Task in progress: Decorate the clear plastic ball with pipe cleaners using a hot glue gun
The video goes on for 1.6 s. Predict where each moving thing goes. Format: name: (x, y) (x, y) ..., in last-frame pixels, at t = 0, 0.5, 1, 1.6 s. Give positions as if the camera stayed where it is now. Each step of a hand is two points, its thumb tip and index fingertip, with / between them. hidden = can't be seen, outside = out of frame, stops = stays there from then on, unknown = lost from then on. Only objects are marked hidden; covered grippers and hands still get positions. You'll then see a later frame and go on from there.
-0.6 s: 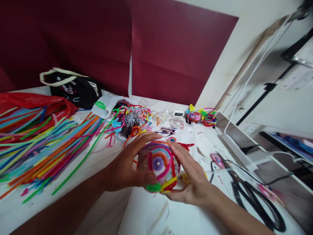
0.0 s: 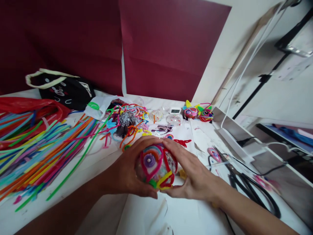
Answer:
plastic ball decorated with pipe cleaners: (156, 166) (157, 163) (151, 151) (151, 148)
yellow hot glue gun: (182, 174) (182, 174) (182, 174) (198, 176)
left hand: (157, 204)/(160, 142) (160, 188)/(160, 141) (145, 155)/(147, 130) (144, 150)/(148, 136)
right hand: (161, 191)/(165, 144) (164, 188)/(168, 138) (205, 153)/(197, 140) (204, 187)/(209, 189)

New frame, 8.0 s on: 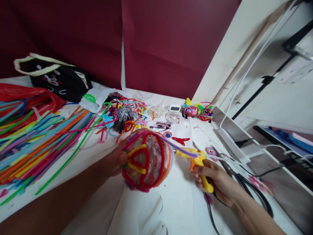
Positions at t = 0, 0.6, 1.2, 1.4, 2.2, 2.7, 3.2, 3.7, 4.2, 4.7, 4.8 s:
plastic ball decorated with pipe cleaners: (147, 160) (150, 162) (150, 161) (150, 159) (150, 156) (149, 154) (151, 157) (150, 159) (150, 161) (151, 167) (150, 169)
yellow hot glue gun: (197, 162) (188, 170) stops
left hand: (129, 153)/(149, 133) (131, 162)/(150, 133) (136, 163)/(150, 130) (137, 163)/(150, 129) unknown
right hand: (191, 170)/(196, 171) (193, 172)/(193, 155) (184, 172)/(177, 165) (182, 176)/(177, 164) (175, 169)/(170, 155) (173, 168)/(168, 160) (182, 160)/(175, 168) (181, 161)/(170, 168) (173, 171)/(171, 167) (170, 183)/(163, 163) (170, 187)/(162, 166)

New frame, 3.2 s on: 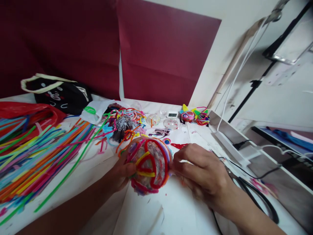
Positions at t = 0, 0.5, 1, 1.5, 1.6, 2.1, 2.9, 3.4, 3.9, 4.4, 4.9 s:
plastic ball decorated with pipe cleaners: (149, 165) (149, 166) (148, 168) (149, 175) (149, 176) (151, 178) (146, 165) (144, 161) (144, 160) (143, 162) (146, 162)
left hand: (135, 168)/(147, 144) (134, 170)/(145, 140) (133, 176)/(145, 142) (134, 187)/(150, 147) (135, 190)/(152, 149) (135, 192)/(154, 151) (135, 162)/(151, 145) (133, 151)/(150, 150) (132, 148)/(148, 147) (134, 152)/(147, 149) (135, 150)/(150, 148)
right hand: (179, 166)/(172, 174) (177, 168)/(168, 174) (170, 177)/(168, 174) (168, 189)/(161, 170) (168, 194)/(159, 173) (166, 198)/(161, 165) (160, 174)/(151, 150) (156, 163)/(148, 146) (155, 162)/(147, 143) (156, 166)/(149, 143) (156, 162)/(149, 147)

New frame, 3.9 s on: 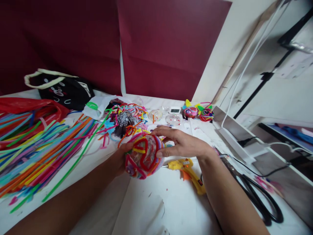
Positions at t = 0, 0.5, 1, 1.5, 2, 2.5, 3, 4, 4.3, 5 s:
left hand: (132, 144)/(149, 143) (134, 147)/(147, 144) (136, 145)/(151, 143) (135, 143)/(150, 144) (137, 143)/(151, 144) (136, 142)/(154, 142) (136, 144)/(151, 145) (137, 146)/(152, 144) stops
right hand: (156, 157)/(147, 139) (156, 161)/(149, 139) (156, 158)/(149, 142) (157, 157)/(151, 143) (156, 156)/(150, 145) (157, 157)/(151, 147) (158, 158)/(149, 144) stops

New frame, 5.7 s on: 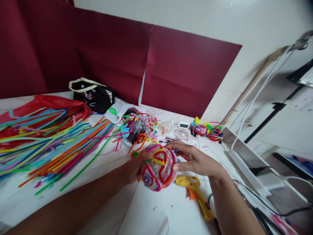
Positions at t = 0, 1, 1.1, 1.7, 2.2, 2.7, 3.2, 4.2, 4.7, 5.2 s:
plastic ball decorated with pipe cleaners: (159, 168) (159, 167) (159, 167) (161, 168) (159, 168) (158, 169) (160, 169) (164, 167) (165, 165) (162, 170)
left hand: (152, 154)/(164, 154) (151, 157)/(164, 151) (151, 157)/(165, 154) (151, 167)/(160, 141) (150, 184)/(157, 135) (146, 190)/(157, 135) (145, 182)/(157, 135) (146, 159)/(158, 137) (145, 145)/(158, 136) (159, 189)/(167, 142)
right hand: (172, 170)/(163, 151) (175, 176)/(165, 149) (175, 176)/(165, 149) (178, 184)/(167, 146) (176, 188)/(168, 144) (175, 195)/(165, 142) (176, 193)/(165, 143) (179, 180)/(170, 144) (180, 172)/(169, 143) (174, 170)/(164, 149)

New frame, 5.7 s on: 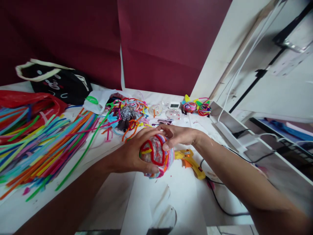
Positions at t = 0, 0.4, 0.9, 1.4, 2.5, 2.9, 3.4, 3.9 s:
left hand: (160, 173)/(162, 133) (161, 167)/(163, 135) (159, 168)/(162, 135) (159, 167)/(162, 136) (159, 163)/(161, 137) (159, 161)/(159, 139) (158, 155)/(157, 136) (156, 150)/(155, 134)
right hand: (163, 151)/(156, 137) (165, 152)/(156, 137) (164, 152)/(154, 137) (163, 151)/(156, 138) (165, 148)/(158, 136) (165, 147)/(158, 136) (179, 148)/(182, 149) (190, 168)/(194, 164)

